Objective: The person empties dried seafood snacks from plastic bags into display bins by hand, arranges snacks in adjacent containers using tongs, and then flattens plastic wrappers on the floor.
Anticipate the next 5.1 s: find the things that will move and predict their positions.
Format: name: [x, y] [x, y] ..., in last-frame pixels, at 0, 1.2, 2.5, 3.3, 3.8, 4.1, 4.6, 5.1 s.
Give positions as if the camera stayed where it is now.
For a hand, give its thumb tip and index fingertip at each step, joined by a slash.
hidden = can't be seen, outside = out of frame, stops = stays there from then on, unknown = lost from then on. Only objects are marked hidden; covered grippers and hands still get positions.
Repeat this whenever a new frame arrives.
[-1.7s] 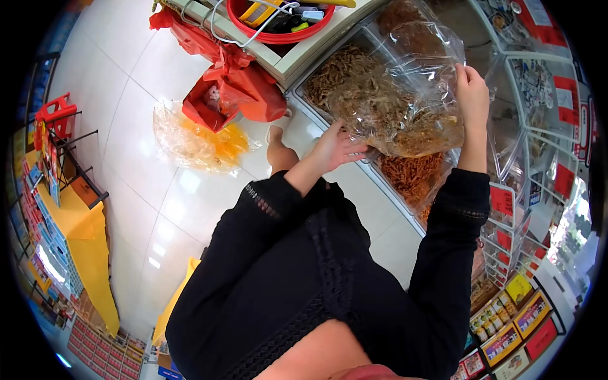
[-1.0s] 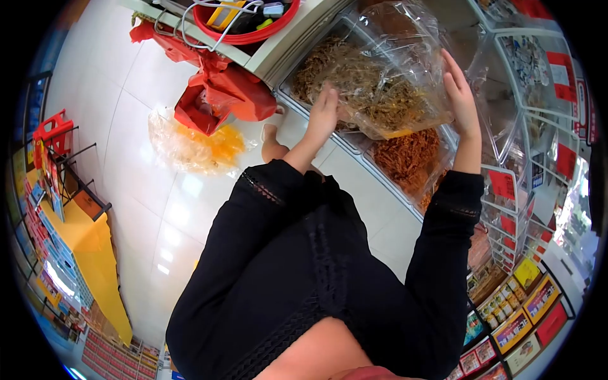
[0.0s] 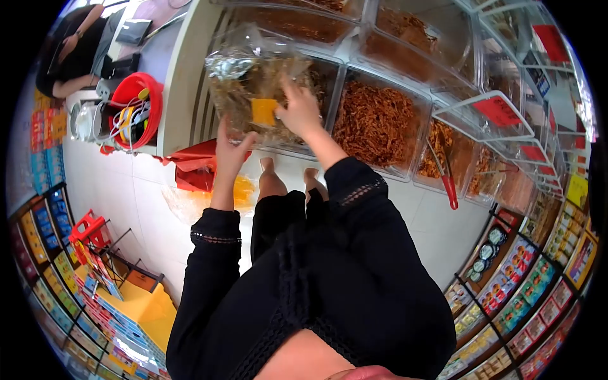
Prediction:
clear plastic snack bag with yellow label: [261, 87] [277, 93] [280, 81] [278, 80] [278, 84] [280, 84] [281, 87] [270, 86]
right hand: [276, 105]/[285, 75] [319, 117]/[328, 99] [288, 89]/[300, 68] [291, 87]/[303, 68] [296, 84]/[308, 69] [298, 82]/[310, 68] [302, 87]/[312, 76] [302, 89]/[304, 87]

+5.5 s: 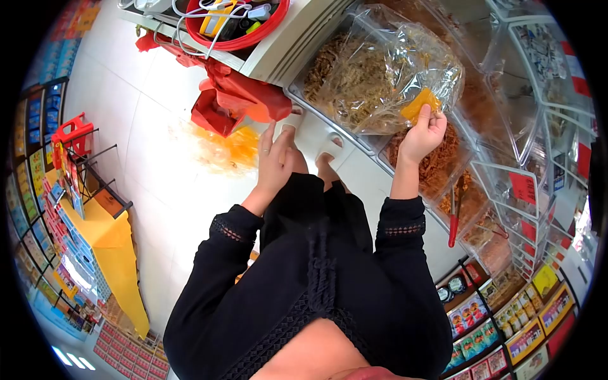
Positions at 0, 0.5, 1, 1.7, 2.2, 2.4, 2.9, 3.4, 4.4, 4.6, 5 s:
clear plastic snack bag with yellow label: [394, 78] [400, 76] [394, 76] [382, 83] [408, 89] [435, 107] [456, 141] [554, 252] [408, 309] [351, 327] [284, 340]
left hand: [288, 150]/[287, 131] [306, 152]/[307, 136] [307, 152]/[309, 137] [303, 162]/[303, 147] [312, 163]/[313, 151] [332, 174]/[335, 164] [333, 203]/[338, 199] [371, 243]/[379, 237] [419, 311]/[405, 303] [347, 333]/[354, 300] [306, 328]/[294, 303]
right hand: [428, 107]/[428, 107] [436, 104]/[434, 106] [436, 108]/[434, 107] [440, 116]/[440, 114] [484, 137]/[482, 135] [506, 158]/[500, 155] [523, 236]/[532, 219] [513, 319]/[523, 317] [439, 263]/[432, 263] [420, 264]/[410, 259] [455, 228]/[462, 230]

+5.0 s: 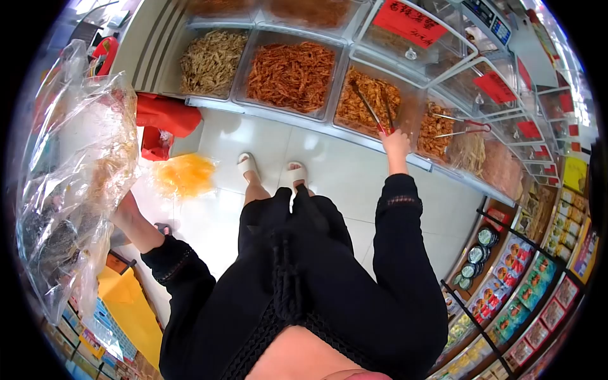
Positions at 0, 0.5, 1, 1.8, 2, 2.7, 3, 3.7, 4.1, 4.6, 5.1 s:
clear plastic snack bag with yellow label: [78, 180] [83, 176] [102, 205] [109, 214] [108, 215] [109, 216] [112, 223] [118, 228] [118, 231] stops
metal tongs with red handle: [377, 112] [406, 114] [274, 53] [242, 48] [257, 36] [265, 39] [224, 45] [213, 44] [212, 50] [218, 21] [217, 34]
left hand: [96, 185]/[96, 166] [104, 192]/[104, 176] [113, 218]/[112, 206] [121, 235]/[120, 223] [120, 236]/[119, 223] [121, 239]/[118, 225] [125, 245]/[124, 232] [131, 247]/[130, 236] stops
right hand: [383, 132]/[398, 131] [431, 143]/[436, 133] [307, 45]/[293, 31] [250, 19]/[235, 20] [270, 8]/[248, 7] [290, 26]/[274, 15] [221, 21]/[216, 21] [204, 17]/[196, 21] [199, 26]/[196, 27] outside/[199, 0] [198, 15]/[199, 10]

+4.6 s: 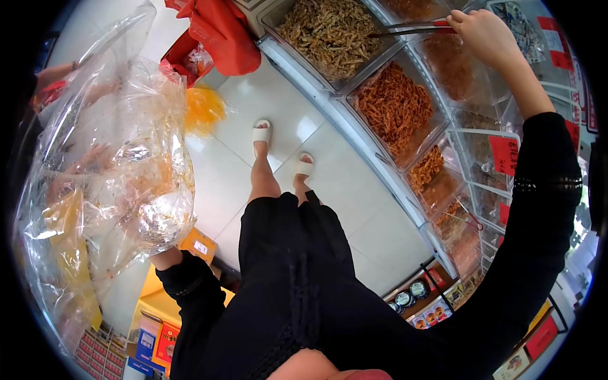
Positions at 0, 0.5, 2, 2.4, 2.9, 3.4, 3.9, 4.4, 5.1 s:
clear plastic snack bag with yellow label: [109, 180] [105, 182] [111, 153] [161, 141] [166, 151] [165, 163] [176, 156] [175, 158] [169, 169]
metal tongs with red handle: [418, 28] [399, 32] [422, 131] [413, 135] stops
left hand: [126, 211]/[125, 193] [125, 211]/[124, 194] [131, 185]/[130, 169] [173, 177]/[164, 168] [179, 185]/[170, 177] [175, 191]/[166, 191] [188, 186]/[175, 180] [193, 194]/[179, 185] [185, 202]/[176, 196]
right hand: [470, 29]/[458, 18] [433, 17]/[438, 15] [417, 167]/[427, 162] [410, 160]/[424, 150] [379, 53]/[374, 51] [381, 52]/[378, 51] [384, 54]/[379, 50] [366, 52]/[372, 50] [357, 55]/[363, 50]

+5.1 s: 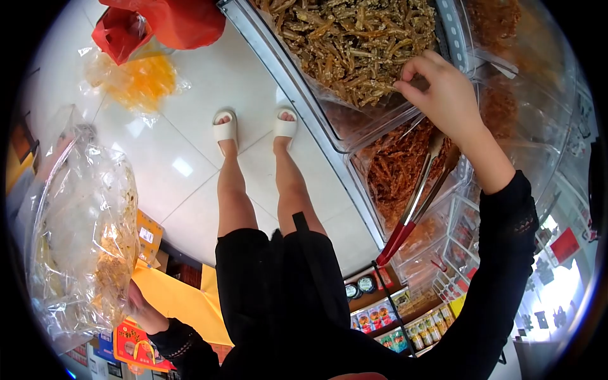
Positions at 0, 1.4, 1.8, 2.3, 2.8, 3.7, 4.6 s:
clear plastic snack bag with yellow label: [81, 233] [85, 238] [85, 240] [75, 259] [49, 295] outside outside
metal tongs with red handle: [418, 199] [418, 199] [418, 199] [418, 199] [418, 199] [429, 247] [411, 277]
left hand: [109, 285]/[98, 268] [109, 287]/[100, 271] [106, 286]/[99, 270] [105, 306]/[94, 284] [87, 328]/[73, 305] outside/[131, 371] outside
right hand: [404, 84]/[418, 80] [406, 112]/[414, 112] [460, 94]/[460, 83] [482, 93]/[488, 82] [431, 259]/[441, 246] [412, 295]/[427, 286] [409, 313]/[413, 302]

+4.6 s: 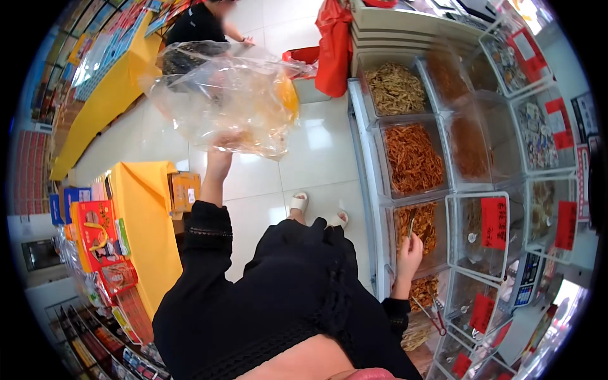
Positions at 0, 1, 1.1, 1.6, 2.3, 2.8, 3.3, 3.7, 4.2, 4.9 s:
clear plastic snack bag with yellow label: [226, 100] [277, 106] [280, 92] [300, 58] [281, 80] [276, 82] [274, 80] [278, 92] stops
metal tongs with red handle: [410, 233] hidden hidden hidden hidden hidden hidden hidden hidden [409, 254]
left hand: [236, 142]/[235, 136] [229, 108]/[235, 100] [241, 93]/[248, 84] [246, 67]/[246, 62] [243, 104]/[245, 104] [233, 99]/[235, 99] [252, 73]/[248, 66] [266, 86]/[266, 81] [252, 81]/[254, 79] [235, 89]/[240, 88]
right hand: [407, 239]/[411, 235] [239, 107]/[252, 101] [246, 86]/[253, 82] [268, 47]/[273, 43] [264, 66]/[264, 66] [259, 61]/[263, 58] [265, 71]/[266, 66] [262, 73]/[261, 71] [271, 67]/[272, 68] [276, 234]/[286, 232]

